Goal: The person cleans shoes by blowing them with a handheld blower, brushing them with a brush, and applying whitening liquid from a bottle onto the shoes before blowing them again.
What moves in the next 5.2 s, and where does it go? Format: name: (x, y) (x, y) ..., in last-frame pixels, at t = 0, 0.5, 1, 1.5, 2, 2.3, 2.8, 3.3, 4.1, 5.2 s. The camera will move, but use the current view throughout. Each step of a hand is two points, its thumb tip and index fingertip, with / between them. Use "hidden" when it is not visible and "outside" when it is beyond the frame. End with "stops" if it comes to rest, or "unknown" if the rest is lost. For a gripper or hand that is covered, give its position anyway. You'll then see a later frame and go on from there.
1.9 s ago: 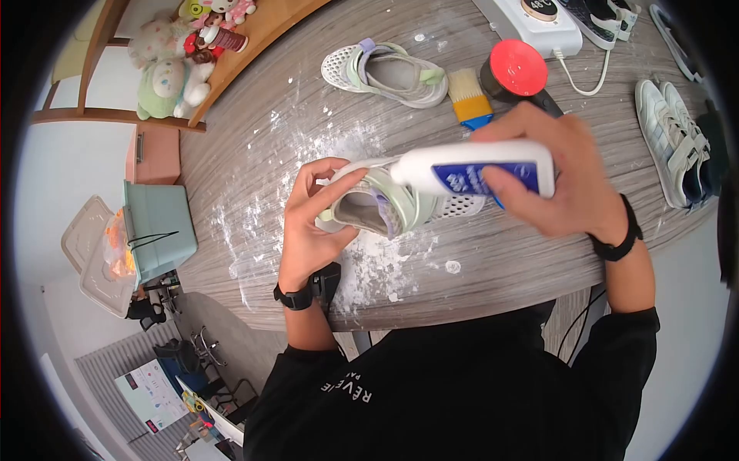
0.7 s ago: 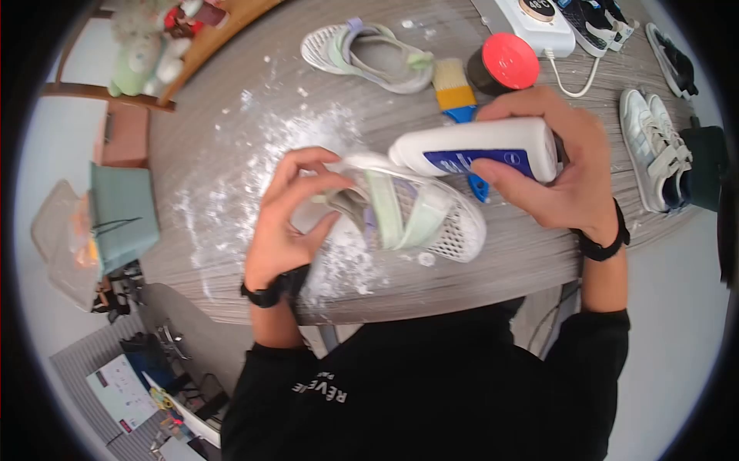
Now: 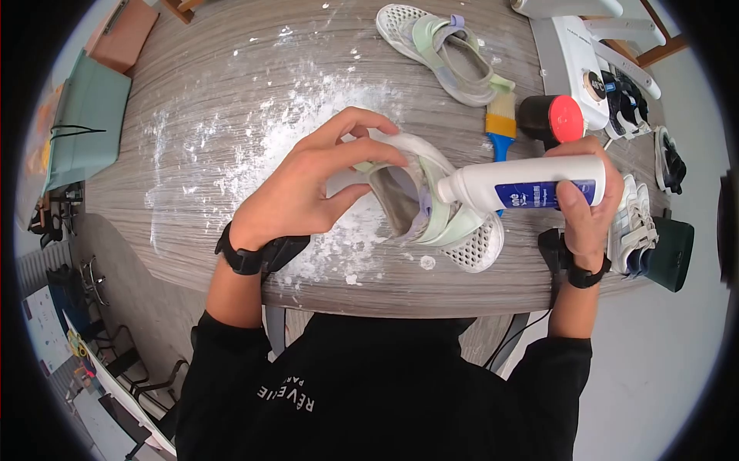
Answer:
white sneaker with green straps: (427, 203) (428, 204) (434, 202) (439, 199) (436, 204) (435, 203) (435, 205) hidden hidden (443, 213)
white bottle with blue label: (524, 184) (531, 188) (523, 173) (541, 173) (546, 172) (547, 169) (536, 174) (563, 191) (573, 207) (560, 183)
right hand: (548, 186)/(551, 152) (548, 186)/(548, 161) (530, 182)/(537, 150) (551, 180)/(552, 150) (552, 162)/(551, 154) (548, 172)/(549, 155) (533, 182)/(541, 158) (565, 190)/(565, 174) (574, 190)/(568, 179) (579, 175)/(569, 158)

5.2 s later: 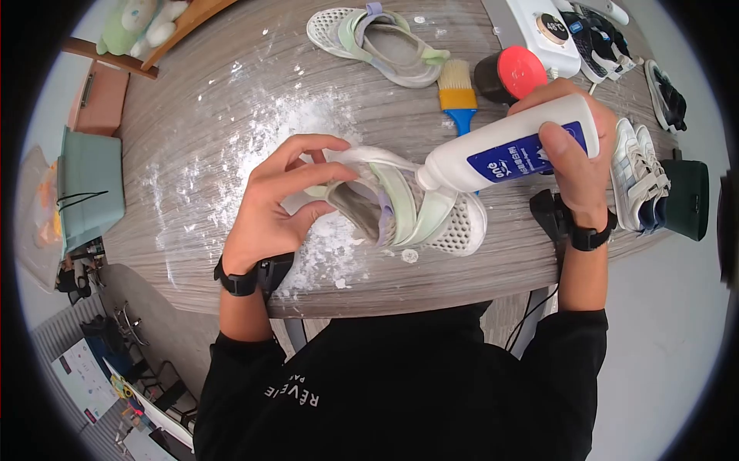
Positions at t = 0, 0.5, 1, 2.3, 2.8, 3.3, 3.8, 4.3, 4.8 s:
white sneaker with green straps: (403, 205) (396, 181) (396, 169) (401, 160) (369, 174) (392, 169) (397, 163) stops
white bottle with blue label: (510, 146) (504, 144) (523, 156) (461, 14) stops
black and red handheld blower: (512, 77) (512, 77) (512, 77) (507, 77) (452, 159) (455, 111) (472, 100) (480, 93) (471, 85)
left hand: (329, 209)/(354, 175) (348, 226)/(345, 184) (355, 236)/(332, 214) (350, 225)/(321, 212) (350, 224)/(340, 204) (352, 223)/(339, 206) (352, 224)/(340, 207) (352, 226)/(335, 208) (350, 226)/(332, 214)
right hand: (528, 132)/(518, 115) (532, 130)/(512, 112) (534, 144)/(529, 121) (509, 114)/(533, 102) (477, 200)/(471, 148) (468, 162)/(479, 120) (495, 141)/(501, 100) (501, 135)/(505, 90) (488, 125)/(496, 79)

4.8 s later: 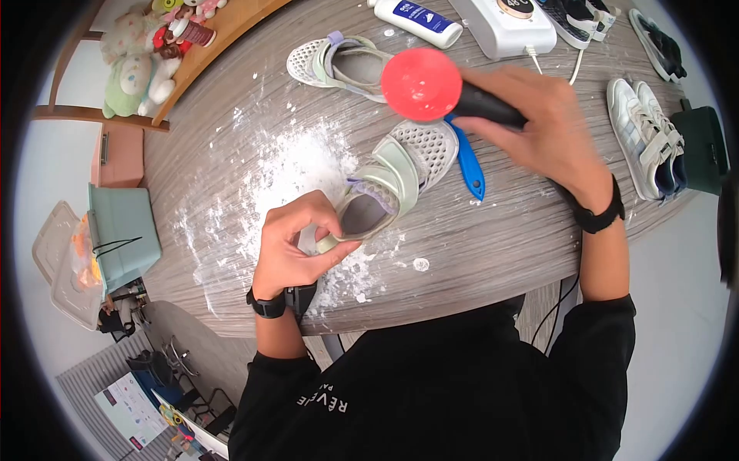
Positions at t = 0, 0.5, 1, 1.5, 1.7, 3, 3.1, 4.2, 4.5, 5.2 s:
white sneaker with green straps: (390, 179) (388, 178) (377, 194) (377, 192) (371, 183) (331, 152) (332, 149) (337, 183) (337, 184) (349, 141)
black and red handheld blower: (432, 90) (436, 80) (429, 100) (429, 99) (429, 99) (388, 168) (404, 153) (392, 140) (392, 143) (372, 200)
left hand: (355, 244)/(335, 236) (353, 245)/(334, 238) (294, 189)/(284, 194) (342, 248)/(331, 181) (338, 234)/(326, 181) (313, 199)/(300, 185) (313, 199)/(301, 181) (342, 215)/(329, 160) (341, 214)/(328, 160) (329, 211)/(312, 175)
right hand: (461, 124)/(456, 77) (474, 119)/(467, 68) (462, 134)/(459, 79) (466, 134)/(457, 76) (468, 133)/(458, 73) (444, 173)/(406, 124) (460, 163)/(425, 112) (441, 172)/(419, 112) (445, 172)/(430, 116) (428, 193)/(381, 157)

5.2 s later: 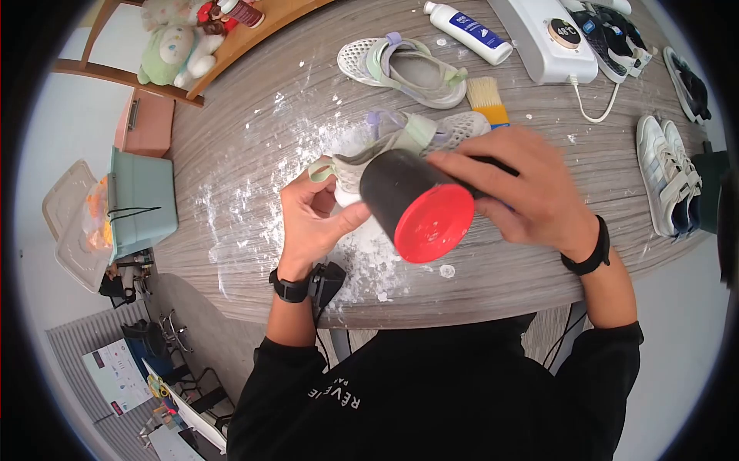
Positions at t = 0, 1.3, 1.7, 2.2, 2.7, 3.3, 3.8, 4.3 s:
white sneaker with green straps: (398, 142) (402, 137) (389, 132) (386, 125) (388, 131) (385, 124) (387, 132) (377, 133)
black and red handheld blower: (419, 202) (417, 213) (489, 117) (464, 143) (462, 143) (468, 106) (471, 96) (450, 109)
left hand: (369, 207)/(356, 170) (370, 200)/(366, 176) (339, 170)/(358, 179) (326, 167)/(324, 187) (357, 195)/(348, 146) (363, 196)/(367, 137) (355, 197)/(351, 143) (353, 186)/(340, 135)
right hand: (470, 203)/(438, 161) (470, 201)/(432, 171) (529, 133)/(509, 90) (509, 152)/(485, 111) (513, 154)/(482, 111) (502, 134)/(492, 84) (501, 131)/(497, 77) (481, 148)/(477, 99)

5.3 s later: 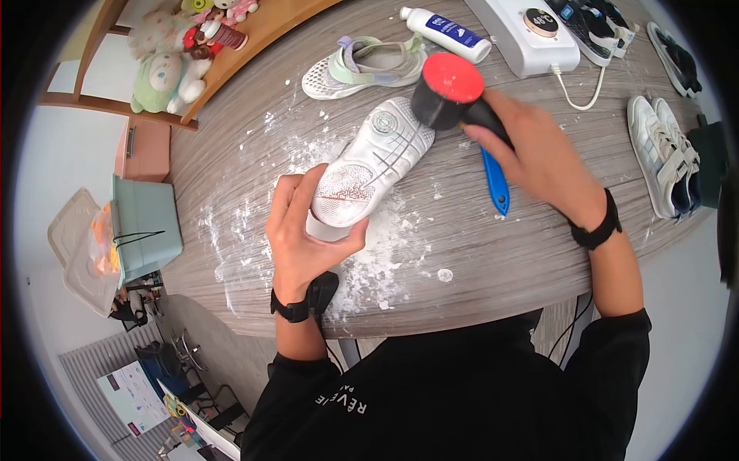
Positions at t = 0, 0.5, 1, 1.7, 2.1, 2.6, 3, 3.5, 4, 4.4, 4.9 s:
white sneaker with green straps: (369, 165) (366, 178) (375, 164) (375, 157) (358, 155) (384, 177) (375, 166) (373, 167) (377, 166) (381, 165) (384, 168)
black and red handheld blower: (451, 93) (409, 137) (430, 112) (382, 224) (448, 110) (447, 80) (453, 80) (446, 97) (453, 95) (457, 99) (458, 122)
left hand: (355, 217)/(326, 166) (358, 219)/(336, 168) (360, 218)/(335, 168) (362, 217)/(331, 165) (349, 211)/(318, 165) (358, 225)/(330, 180) (345, 216)/(344, 177) (338, 213)/(349, 183) (336, 213)/(354, 191) (337, 213)/(360, 198) (328, 221)/(350, 205)
right hand: (469, 137)/(476, 100) (436, 186)/(440, 135) (457, 154)/(462, 111) (427, 229)/(401, 185) (482, 144)/(475, 99) (479, 130)/(480, 81) (479, 122)/(479, 84) (483, 134)/(480, 97) (490, 130)/(487, 96) (493, 129)/(488, 101) (491, 149)/(486, 117)

